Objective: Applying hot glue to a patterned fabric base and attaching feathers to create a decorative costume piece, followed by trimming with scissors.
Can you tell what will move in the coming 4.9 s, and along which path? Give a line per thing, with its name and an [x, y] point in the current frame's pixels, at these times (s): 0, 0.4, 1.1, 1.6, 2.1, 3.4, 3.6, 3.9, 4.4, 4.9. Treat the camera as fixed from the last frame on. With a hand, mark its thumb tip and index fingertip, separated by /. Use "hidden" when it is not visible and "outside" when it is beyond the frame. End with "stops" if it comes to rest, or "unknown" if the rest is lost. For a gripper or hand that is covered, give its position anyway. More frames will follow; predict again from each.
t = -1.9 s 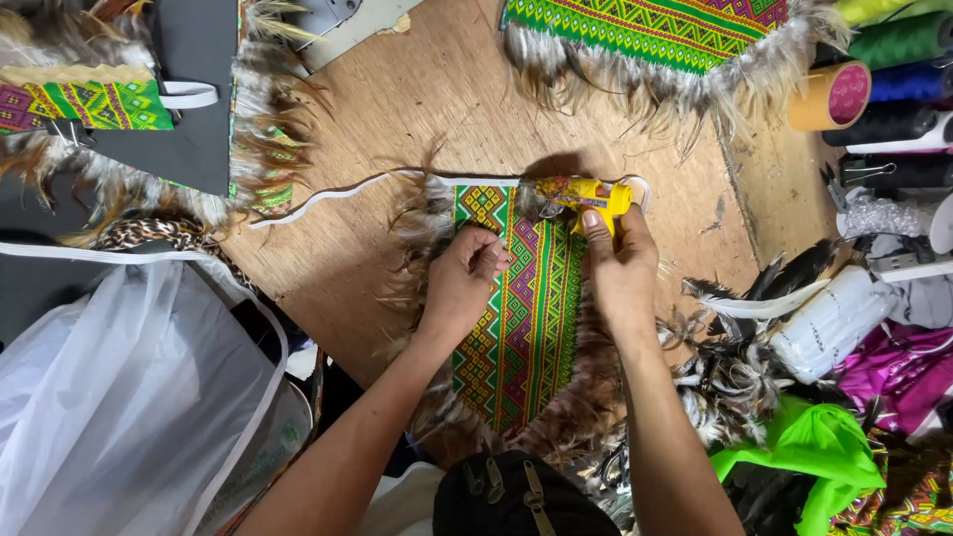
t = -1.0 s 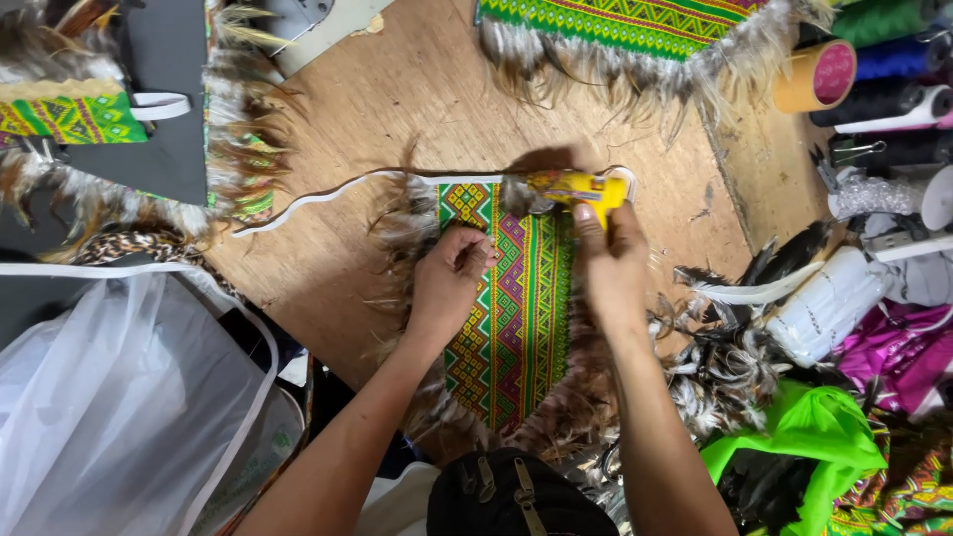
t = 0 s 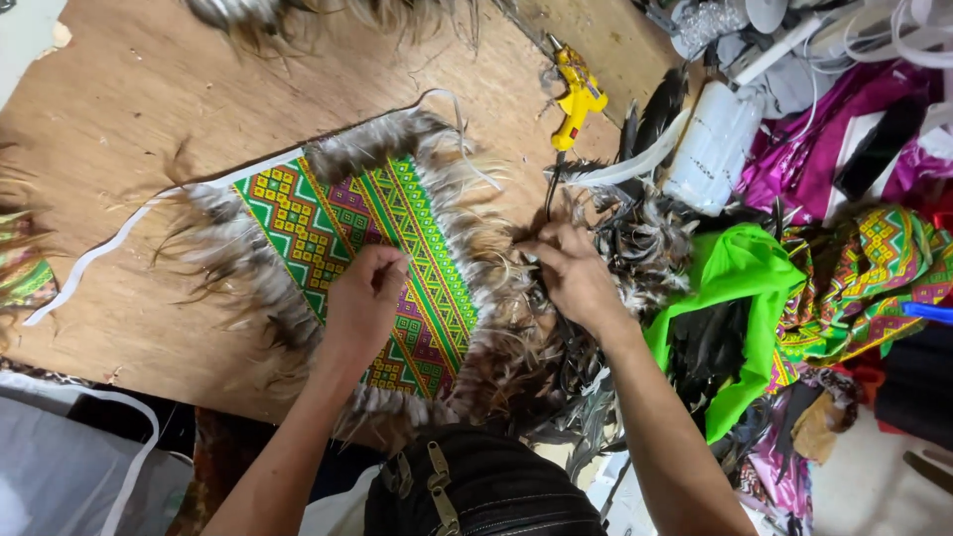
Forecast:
small grey-brown feather: hidden [544, 249] [320, 199] [304, 163] [303, 151] hidden hidden hidden hidden hidden
small white and brown feather: hidden hidden hidden hidden hidden [533, 246] [543, 240] [507, 242] [508, 222] [370, 230]
left hand: [397, 265]/[404, 263] [448, 275]/[457, 270] [267, 224]/[272, 209] [277, 231]/[279, 225] [288, 225]/[296, 204] [361, 242]/[371, 241] [392, 252]/[405, 247] [481, 270]/[486, 261] [448, 253]/[458, 254] [351, 225]/[355, 217]
right hand: [542, 265]/[518, 253] [551, 248]/[553, 239] [323, 201]/[329, 202] [298, 161]/[308, 172] [306, 168]/[309, 177] [547, 238]/[548, 233] [561, 228]/[562, 223] [527, 230]/[526, 221] [511, 202]/[508, 193] [378, 236]/[370, 173]

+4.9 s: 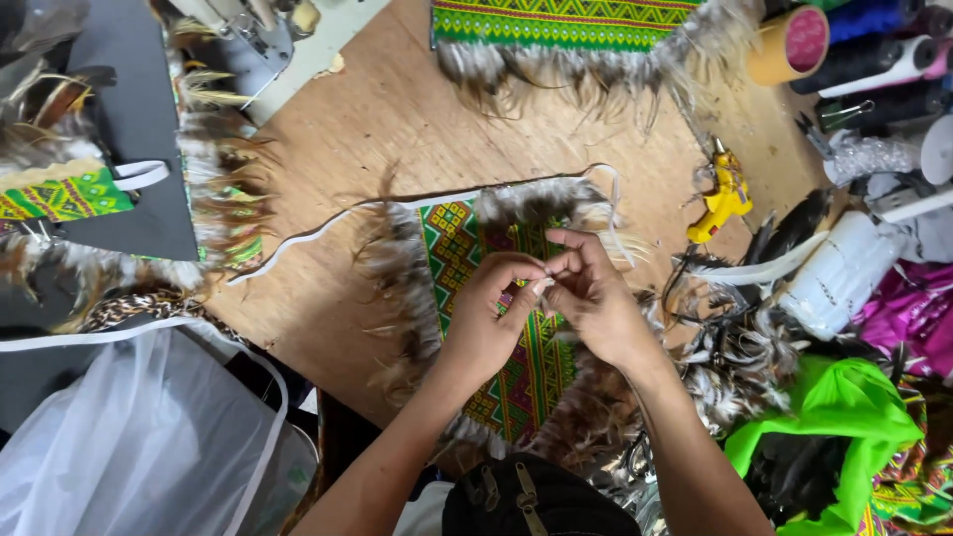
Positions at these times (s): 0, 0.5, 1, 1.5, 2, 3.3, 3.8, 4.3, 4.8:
small white and brown feather: [542, 286] [488, 220] [478, 212] [478, 207] [473, 202] hidden hidden hidden hidden
small pale feather: hidden hidden hidden hidden hidden [667, 310] [626, 334] [544, 276] [472, 225]
left hand: [534, 280]/[540, 274] [461, 240]/[463, 238] [465, 254]/[477, 249] [451, 270]/[470, 245] [443, 267]/[465, 245] [555, 307]/[563, 304] [625, 333]/[629, 326] [546, 281]/[543, 274] [440, 253]/[447, 250]
right hand: [541, 290]/[550, 233] [493, 237]/[484, 240] [474, 209]/[476, 216] [473, 209]/[472, 215] [473, 207]/[468, 212] [658, 319]/[666, 312] [617, 351]/[613, 339] [557, 300]/[558, 292] [480, 218]/[474, 224]

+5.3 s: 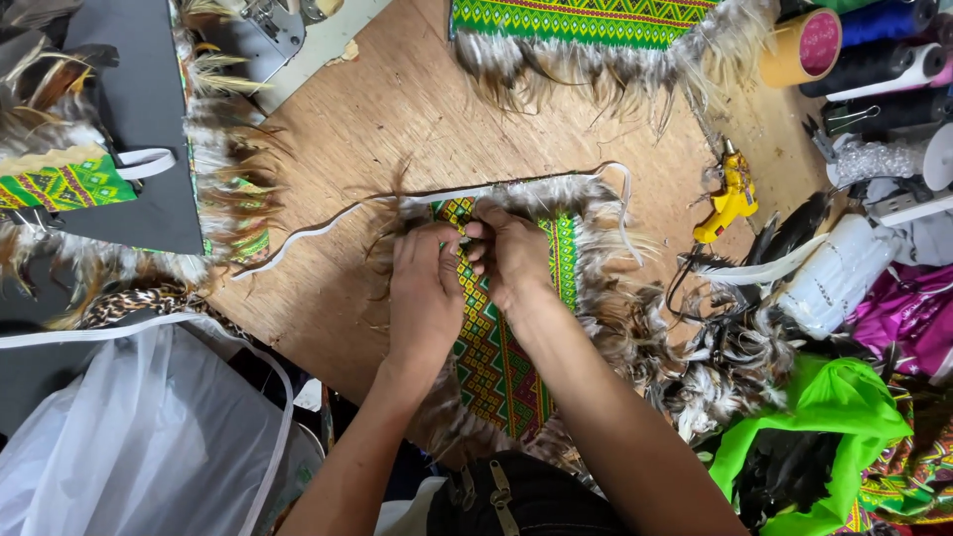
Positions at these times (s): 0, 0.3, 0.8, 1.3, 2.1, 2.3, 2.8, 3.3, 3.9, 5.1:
tuft of fluffy white-brown feathers: hidden hidden hidden hidden [670, 340] [629, 339] [565, 291] [493, 271] [475, 264] [471, 258]
left hand: [443, 241]/[455, 239] [439, 236]/[454, 232] [462, 257]/[484, 242] [487, 258]/[490, 259] [597, 327]/[605, 322] [611, 329]/[635, 322] [557, 282]/[559, 276] [481, 257]/[480, 261] [462, 252]/[463, 251] [461, 243]/[466, 237]
right hand: [477, 205]/[473, 212] [487, 201]/[477, 217] [559, 326]/[531, 332] [664, 361]/[661, 356] [675, 336]/[681, 335] [637, 334]/[640, 326] [580, 287]/[581, 285] [514, 234]/[507, 225] [482, 202]/[500, 201] [492, 245]/[492, 246]

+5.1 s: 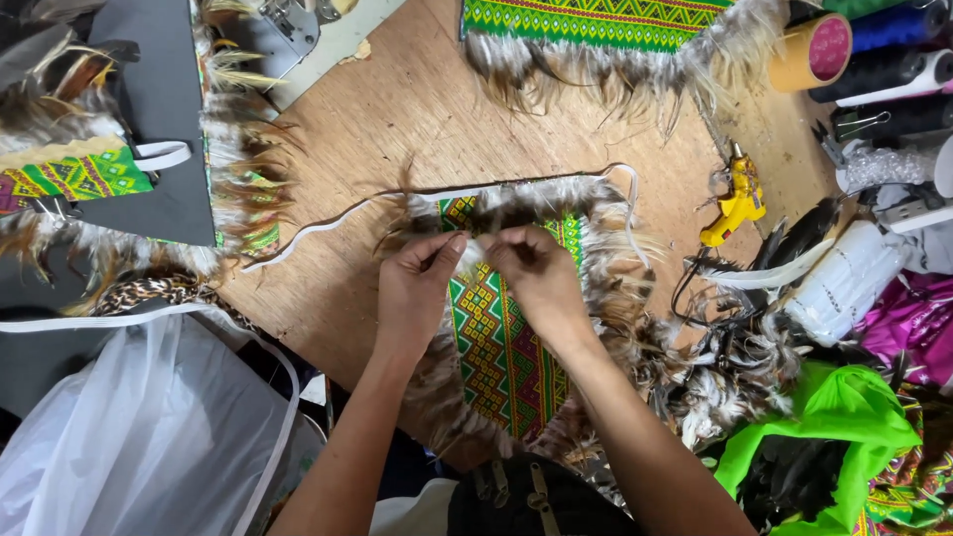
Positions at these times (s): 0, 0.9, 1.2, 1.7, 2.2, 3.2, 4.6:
yellow hot glue gun: [739, 201] [739, 201] [739, 201] [739, 201] [740, 202] [550, 204] [515, 200]
tuft of fluffy white-brown feathers: [472, 253] [460, 252] [460, 247] [463, 244] [518, 293] [516, 295] hidden
left hand: [462, 238]/[468, 232] [454, 227]/[455, 223] [457, 228]/[456, 223] [458, 229]/[459, 222] [516, 287]/[522, 279] stops
right hand: [493, 241]/[493, 243] [480, 200]/[475, 210] [475, 197]/[470, 212] [475, 200]/[471, 212] [751, 222]/[755, 230] [545, 218]/[544, 211] [510, 207]/[515, 206]

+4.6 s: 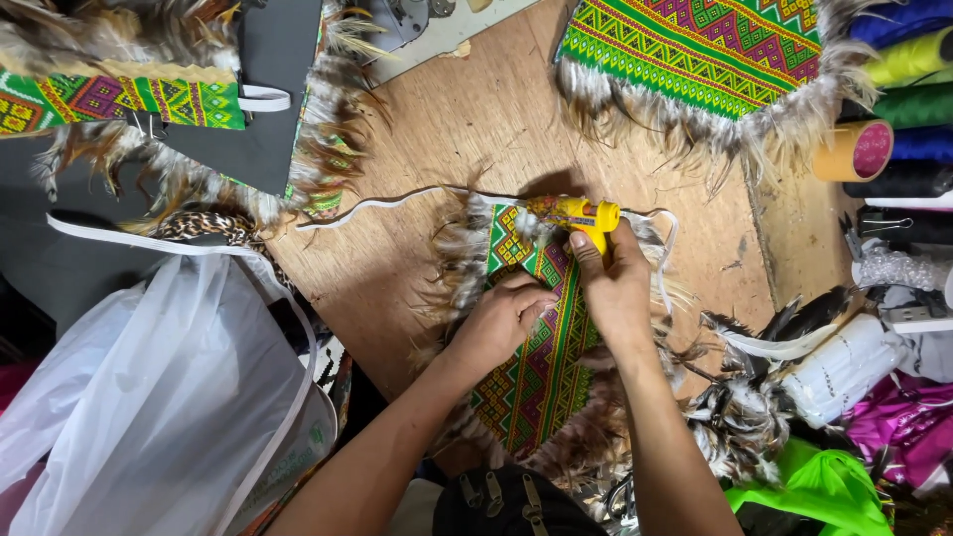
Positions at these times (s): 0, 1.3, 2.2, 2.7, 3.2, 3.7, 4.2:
yellow hot glue gun: [582, 217] [771, 271] [755, 277] stops
tuft of fluffy white-brown feathers: hidden [578, 300] [536, 226] [521, 218] [518, 218] [531, 220] hidden
left hand: [547, 304]/[557, 299] [578, 288]/[586, 284] [512, 220]/[515, 215] [507, 216]/[512, 208] [510, 221]/[513, 214] [504, 217]/[513, 215] [565, 278]/[570, 251]
right hand: [575, 223]/[577, 224] [784, 281]/[775, 286] [549, 236]/[539, 238] [524, 221]/[522, 228] [522, 218]/[517, 228] [538, 221]/[523, 237] [572, 332]/[563, 325]

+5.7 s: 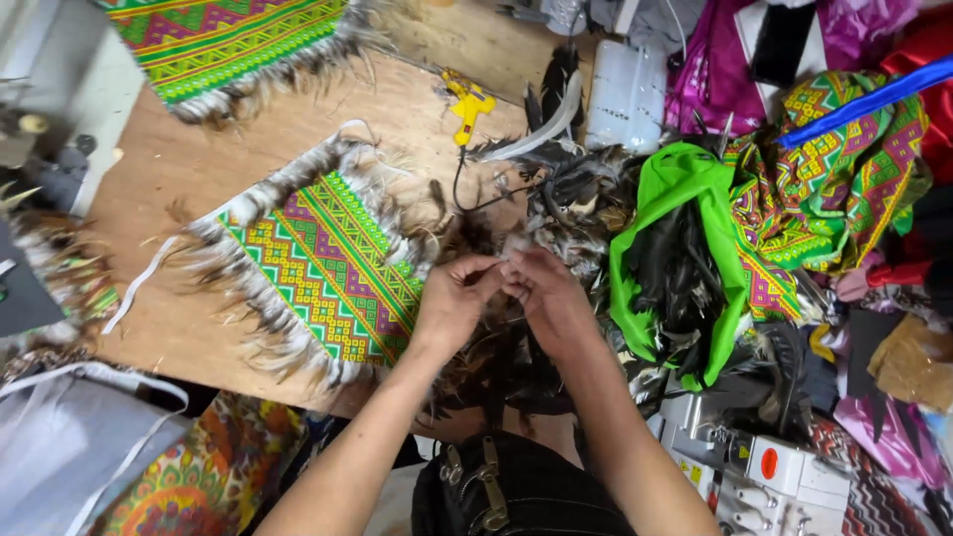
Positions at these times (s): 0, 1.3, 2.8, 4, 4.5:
small fluffy grey feather: [515, 250] [233, 213] hidden hidden hidden
small thin feather: hidden hidden [531, 209] [350, 215] [216, 213]
left hand: [512, 266]/[513, 263] [161, 187]/[170, 183] [154, 171]/[165, 179] [331, 207]/[340, 204] [163, 181]/[171, 181]
right hand: [511, 253]/[517, 260] [231, 207]/[249, 212] [534, 211]/[530, 202] [355, 218]/[364, 224] [212, 208]/[230, 216]

